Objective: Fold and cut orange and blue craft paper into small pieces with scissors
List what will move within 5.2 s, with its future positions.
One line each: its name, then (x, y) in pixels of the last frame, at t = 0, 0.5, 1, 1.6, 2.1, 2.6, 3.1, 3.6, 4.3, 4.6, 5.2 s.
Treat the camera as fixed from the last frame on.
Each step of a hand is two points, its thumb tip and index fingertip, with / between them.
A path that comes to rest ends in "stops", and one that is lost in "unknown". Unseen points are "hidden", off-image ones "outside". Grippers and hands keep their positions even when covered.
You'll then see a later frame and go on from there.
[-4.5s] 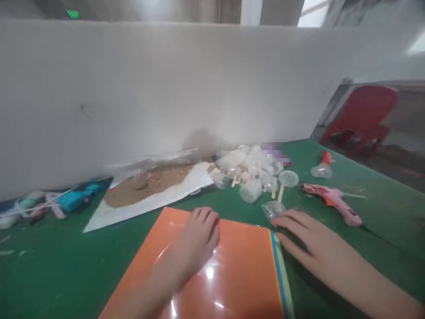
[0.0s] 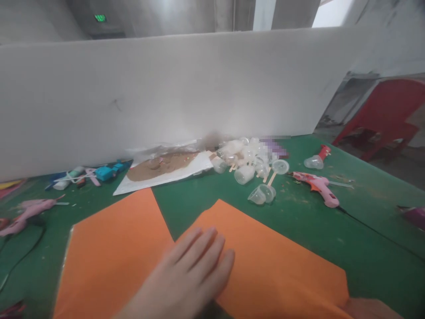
orange paper sheet: (266, 266) (231, 250) (228, 239) (229, 246) (232, 250) (234, 250) (241, 274) (240, 280) stops
left hand: (217, 273)/(230, 257) (167, 250)/(193, 239) (201, 254)/(213, 238) (209, 266)/(221, 263) (222, 266)/(223, 247) (223, 274)/(230, 249) (240, 318)/(232, 279) (241, 313)/(230, 280) (236, 305)/(233, 273) (233, 301)/(233, 272) (233, 303)/(233, 274)

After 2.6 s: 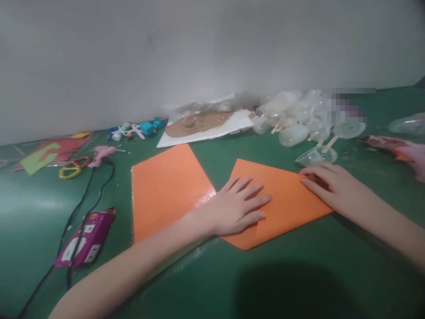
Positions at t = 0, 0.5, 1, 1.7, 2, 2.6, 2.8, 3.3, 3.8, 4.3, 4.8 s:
orange paper sheet: (272, 202) (278, 221) (277, 226) (277, 226) (277, 227) (277, 226) (277, 227) (277, 226) (278, 227) stops
left hand: (265, 216)/(268, 200) (281, 250)/(272, 222) (281, 247)/(268, 223) (276, 242)/(272, 218) (273, 238)/(272, 218) (273, 239)/(272, 219) (273, 238)/(272, 219) (287, 254)/(273, 220) (285, 262)/(274, 219) stops
right hand: (302, 180)/(299, 178) (299, 182)/(293, 179) (300, 180)/(292, 180) (300, 178)/(291, 179) (300, 178)/(291, 179) (300, 179)/(290, 179) (300, 179)/(291, 179) (299, 179)/(290, 179) (302, 180)/(292, 176) (313, 308)/(286, 281) outside/(276, 302)

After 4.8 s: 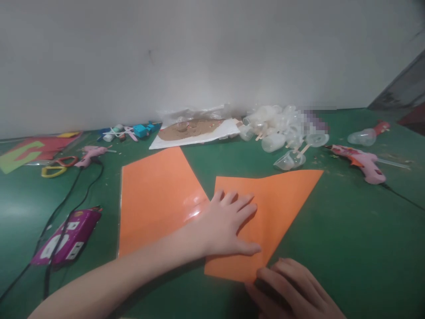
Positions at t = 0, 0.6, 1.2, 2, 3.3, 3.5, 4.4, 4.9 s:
orange paper sheet: (258, 221) (257, 220) (258, 220) (257, 222) (257, 228) (259, 232) (262, 236) (270, 236)
left hand: (260, 252)/(254, 214) (260, 252)/(253, 213) (261, 251)/(254, 213) (261, 250)/(254, 215) (263, 244)/(253, 219) (265, 245)/(255, 223) (257, 206)/(248, 194) (270, 191)/(259, 189)
right hand: (264, 301)/(250, 287) (268, 299)/(256, 285) (297, 270)/(277, 253) unknown

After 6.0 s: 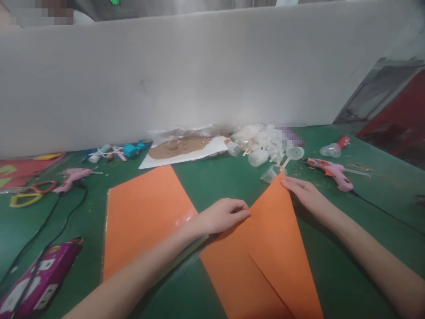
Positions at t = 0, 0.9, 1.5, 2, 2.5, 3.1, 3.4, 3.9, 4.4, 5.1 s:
orange paper sheet: (262, 257) (258, 265) (260, 266) (257, 268) (256, 270) stops
left hand: (254, 212)/(245, 223) (262, 216)/(249, 222) (260, 217)/(253, 221) (267, 206)/(249, 213) (266, 211)/(250, 219) (265, 214)/(248, 221) (268, 215)/(251, 221) (270, 214)/(248, 220) (268, 212)/(252, 220) (267, 210)/(260, 206)
right hand: (278, 180)/(271, 184) (276, 180)/(262, 186) (276, 181)/(262, 186) (262, 199)/(257, 206) (268, 190)/(261, 204) (266, 191)/(254, 195) (266, 193)/(254, 197) (262, 195)/(256, 202) (263, 193)/(253, 197) (264, 192)/(254, 193)

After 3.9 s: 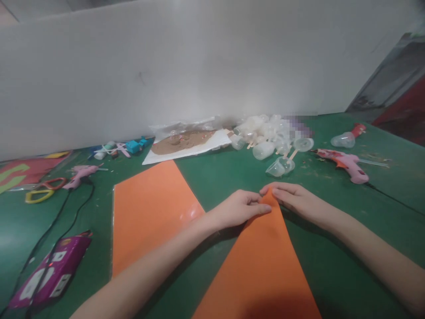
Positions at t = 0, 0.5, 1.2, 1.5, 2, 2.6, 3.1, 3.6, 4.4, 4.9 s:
left hand: (276, 208)/(253, 213) (274, 206)/(257, 214) (272, 204)/(265, 200) (270, 202)/(265, 205) (268, 199)/(260, 205) (265, 201)/(260, 204) (264, 201)/(261, 202) (264, 200)/(262, 199) (269, 206)/(260, 205) (270, 206)/(261, 209)
right hand: (268, 188)/(261, 196) (268, 186)/(258, 190) (270, 185)/(258, 187) (269, 186)/(259, 187) (267, 188)/(258, 188) (267, 188)/(259, 188) (266, 189)/(259, 190) (265, 189)/(261, 192) stops

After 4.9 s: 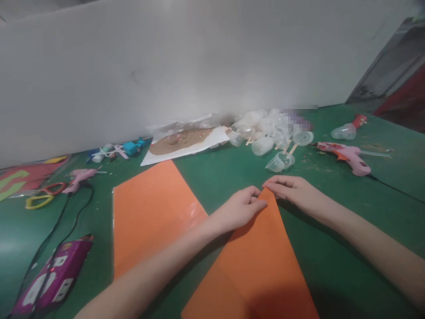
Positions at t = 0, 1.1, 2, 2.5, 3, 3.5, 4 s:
left hand: (270, 202)/(261, 205) (265, 202)/(256, 207) (264, 199)/(258, 205) (257, 186)/(253, 192) (241, 166)/(241, 175) (235, 168)/(234, 174) (232, 168)/(229, 172)
right hand: (264, 184)/(262, 191) (263, 184)/(264, 194) (262, 182)/(273, 198) (250, 191)/(252, 203) (239, 177)/(247, 189) (231, 175)/(235, 185) (236, 183)/(240, 194)

